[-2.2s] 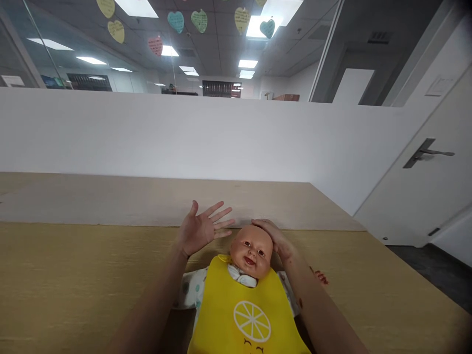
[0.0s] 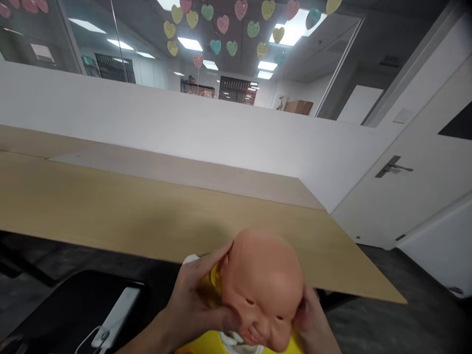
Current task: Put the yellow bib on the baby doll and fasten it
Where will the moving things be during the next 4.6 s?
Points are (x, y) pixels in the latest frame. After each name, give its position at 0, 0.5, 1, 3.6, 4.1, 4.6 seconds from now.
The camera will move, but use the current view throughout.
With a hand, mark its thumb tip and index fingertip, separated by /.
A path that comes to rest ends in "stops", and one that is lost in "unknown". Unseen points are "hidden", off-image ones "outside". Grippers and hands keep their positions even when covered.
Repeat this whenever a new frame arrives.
yellow bib with orange pocket: (214, 341) outside outside outside outside outside
baby doll in white pajamas: (252, 313) outside outside outside outside outside
left hand: (234, 315)/(227, 244) outside outside outside/(235, 330) outside/(236, 337) outside
right hand: (278, 289)/(272, 253) (246, 334)/(242, 346) outside/(240, 348) unknown

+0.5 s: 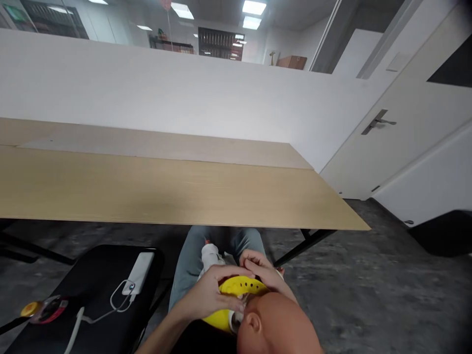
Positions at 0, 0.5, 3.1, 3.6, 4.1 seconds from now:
yellow bib with orange pocket: (230, 298) (223, 307) (221, 301) (222, 301) (198, 293)
left hand: (251, 320)/(257, 277) (229, 310)/(243, 280) (234, 284)/(238, 260) (229, 284)/(238, 264) (244, 307)/(273, 290)
right hand: (246, 260)/(244, 269) (242, 274)/(242, 272) unknown

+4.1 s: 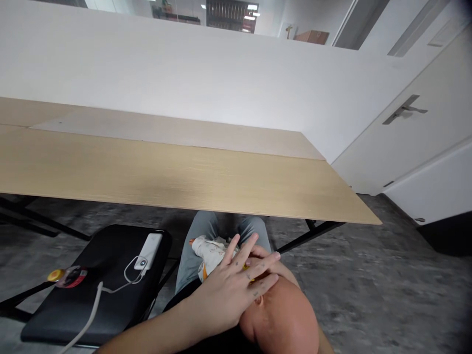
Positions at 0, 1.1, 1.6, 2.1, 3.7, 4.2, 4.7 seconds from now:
yellow bib with orange pocket: (206, 274) (229, 289) (220, 297) (225, 288) (241, 193) (241, 188) (241, 176)
baby doll in white pajamas: (253, 302) (249, 296) (249, 287) (244, 263) (242, 173) (243, 171) (242, 162)
left hand: (250, 290)/(280, 277) (224, 278)/(244, 259) unknown
right hand: (234, 282)/(235, 239) (245, 239)/(247, 247) (250, 231)/(249, 242) (270, 259)/(264, 243) (251, 166)/(251, 169) (255, 164)/(256, 166) (265, 140)/(267, 141)

